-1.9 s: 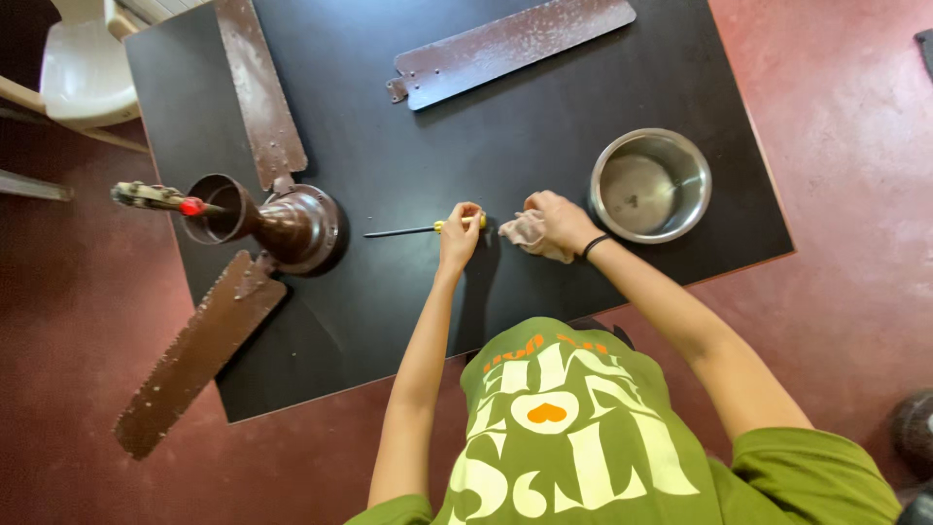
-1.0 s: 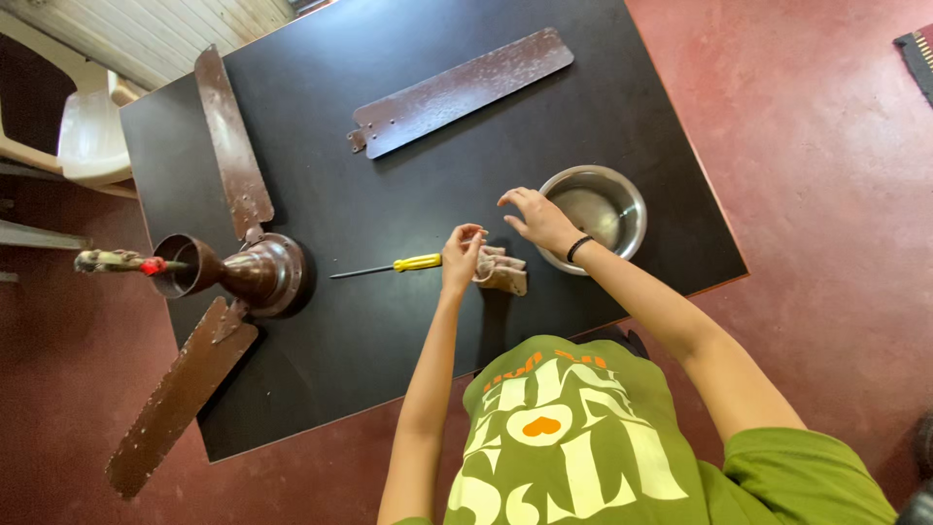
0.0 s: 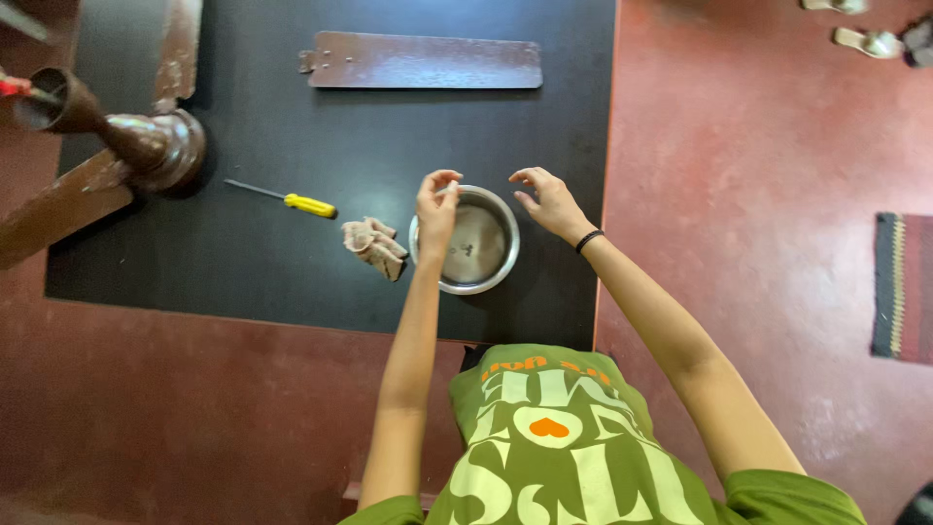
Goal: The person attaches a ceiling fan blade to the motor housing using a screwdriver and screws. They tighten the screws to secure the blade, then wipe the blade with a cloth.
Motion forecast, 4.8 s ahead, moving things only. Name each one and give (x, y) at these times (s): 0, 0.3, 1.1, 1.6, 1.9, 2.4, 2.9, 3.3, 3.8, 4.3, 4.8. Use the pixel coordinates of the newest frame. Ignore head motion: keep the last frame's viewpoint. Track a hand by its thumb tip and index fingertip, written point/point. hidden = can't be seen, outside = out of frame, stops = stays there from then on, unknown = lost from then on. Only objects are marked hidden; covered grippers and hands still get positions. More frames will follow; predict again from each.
brown detached fan blade: (424, 61) (424, 61) (424, 61) (424, 61) (424, 61) (424, 61) (424, 61) (470, 146) (462, 145) (437, 147) (463, 202)
left hand: (454, 186)/(455, 177) (475, 211)/(474, 201) (526, 240)/(521, 232) (524, 211)/(517, 210) (508, 188)/(504, 191) (486, 180)/(480, 182) (484, 169)/(474, 191) (484, 156)/(475, 172) (484, 159)/(469, 170) (476, 171)/(462, 183) (485, 230)/(481, 231)
right hand: (515, 194)/(513, 179) (515, 203)/(510, 188) (501, 218)/(490, 200) (506, 178)/(493, 161) (501, 147)/(487, 136) (484, 143)/(467, 129) (493, 131)/(474, 115) (489, 131)/(468, 121) (476, 121)/(457, 106) (451, 120)/(446, 113) (468, 170)/(469, 167)

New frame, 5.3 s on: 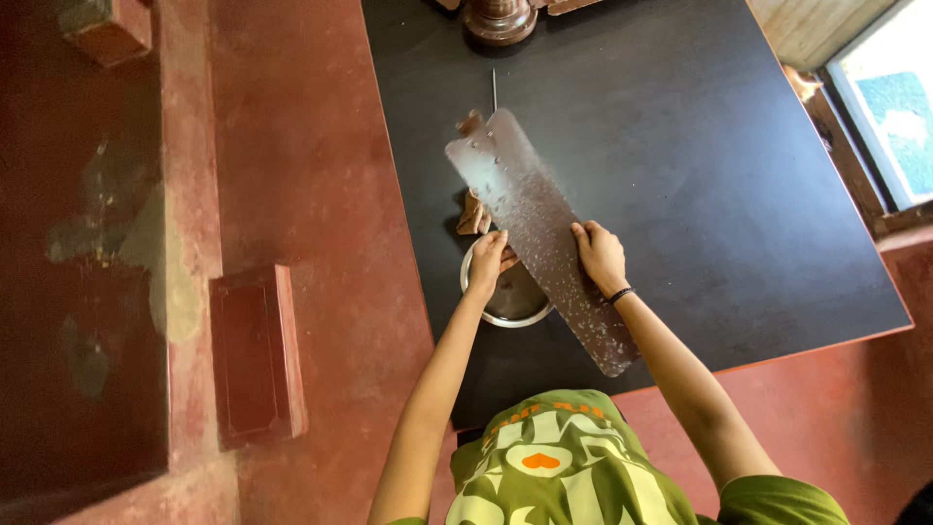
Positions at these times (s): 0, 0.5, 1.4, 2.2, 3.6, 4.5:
brown detached fan blade: (542, 239) (533, 261) (524, 123) (548, 116) (589, 116) (589, 96)
left hand: (503, 232)/(512, 236) (485, 218)/(487, 226) (516, 122)/(517, 132) (532, 108)/(533, 112) (543, 109)/(540, 114) (553, 123)/(555, 130)
right hand: (576, 224)/(582, 231) (569, 250)/(577, 252) (538, 153)/(571, 134) (519, 158)/(582, 101) (552, 159)/(600, 118) (588, 139)/(607, 129)

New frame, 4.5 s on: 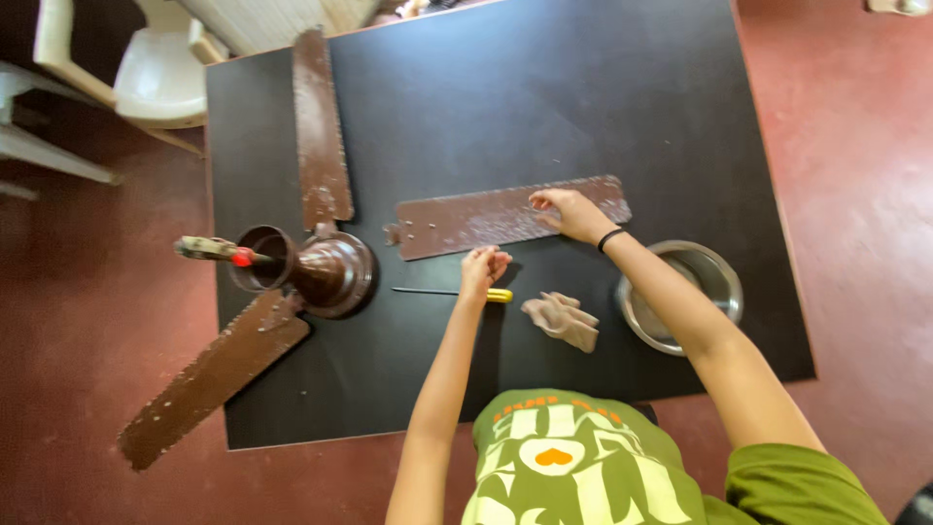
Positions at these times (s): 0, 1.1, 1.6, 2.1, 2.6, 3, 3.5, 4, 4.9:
small dark screw: hidden hidden hidden (651, 288) (598, 282) stops
left hand: (490, 248)/(496, 247) (598, 264)/(602, 260) (594, 266)/(598, 262) (621, 265)/(629, 271) (594, 267)/(602, 264) (585, 272)/(593, 267) stops
right hand: (541, 220)/(534, 200) (631, 296)/(631, 297) (636, 299)/(638, 299) (652, 288)/(655, 277) (639, 299)/(632, 298) (634, 300)/(631, 297) (636, 306)/(627, 301) (631, 308)/(628, 306) (651, 298)/(650, 295)

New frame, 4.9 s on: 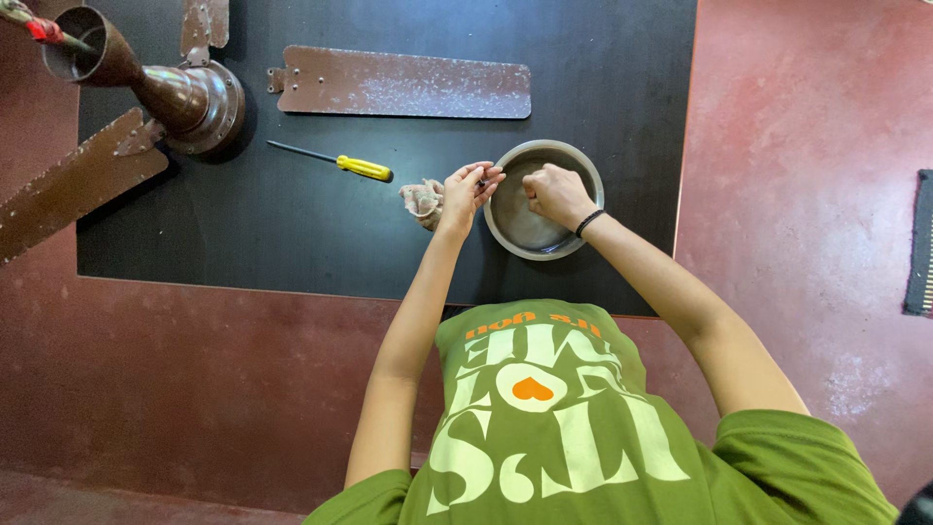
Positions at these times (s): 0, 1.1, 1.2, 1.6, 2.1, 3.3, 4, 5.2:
beige cloth: (423, 203) (423, 203) (423, 203) (437, 202) (373, 166) (391, 159) (388, 161) (395, 134)
small dark screw: (483, 184) (486, 178) (481, 177) (410, 181) hidden hidden hidden (401, 160)
small dark screw: hidden (488, 180) (479, 179) (399, 183) hidden hidden hidden (390, 162)
left hand: (478, 167)/(488, 164) (479, 156)/(498, 160) (471, 157)/(491, 160) (403, 162)/(419, 148) (373, 146)/(407, 138) (385, 129)/(415, 118) (393, 129)/(426, 123) (389, 131)/(412, 117)
right hand: (533, 200)/(533, 196) (494, 169)/(493, 166) (493, 173)/(479, 165) (440, 201)/(435, 175) (388, 191)/(382, 163) (396, 142)/(395, 130) (387, 150)/(390, 143) (396, 115)/(396, 107)

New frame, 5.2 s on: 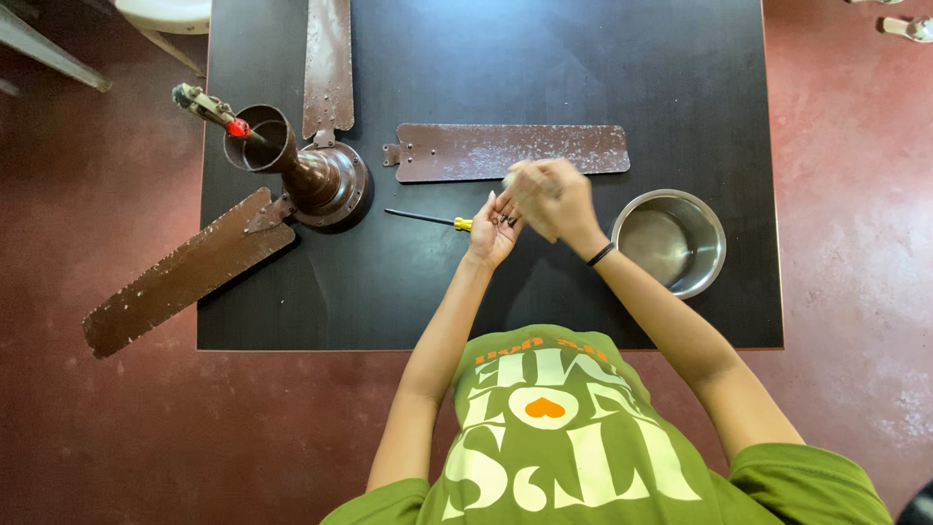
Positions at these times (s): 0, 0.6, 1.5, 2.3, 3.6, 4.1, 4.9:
beige cloth: (535, 197) (515, 217) (517, 221) (506, 220) (513, 226) (539, 217) (531, 211)
small dark screw: (510, 222) (507, 225) (502, 230) hidden hidden (488, 231) hidden
left hand: (490, 192)/(513, 179) (488, 191)/(512, 185) (496, 195)/(525, 189) (485, 190)/(523, 181) (487, 191)/(514, 182) (482, 200)/(501, 190) (516, 212)/(518, 210)
right hand: (530, 180)/(529, 172) (507, 204)/(503, 195) (509, 212)/(505, 209) (506, 225)/(499, 215) (506, 200)/(504, 194) (549, 190)/(530, 179) (544, 198)/(539, 192)

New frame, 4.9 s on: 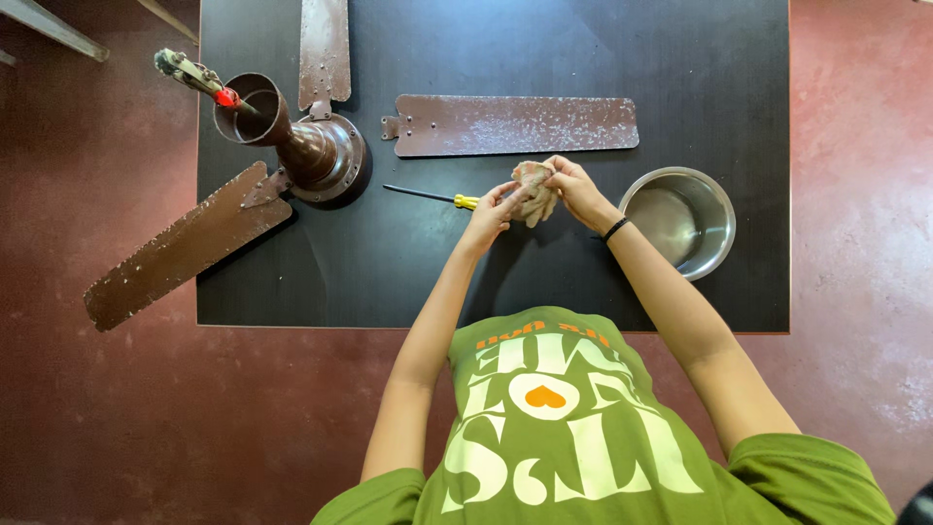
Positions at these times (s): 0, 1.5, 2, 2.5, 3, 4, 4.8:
beige cloth: (534, 193) (542, 200) (546, 207) (556, 207) stops
left hand: (518, 193)/(520, 191) (526, 195)/(525, 192) (511, 204)/(510, 215) (487, 218)/(497, 235) (444, 228)/(454, 220) (441, 240)/(441, 224) (434, 236)/(430, 222)
right hand: (547, 179)/(542, 173) (556, 177)/(553, 166) (553, 194)/(552, 176) (498, 228)/(496, 224) (464, 232)/(466, 232) (459, 240)/(462, 240) (461, 246)/(462, 246)

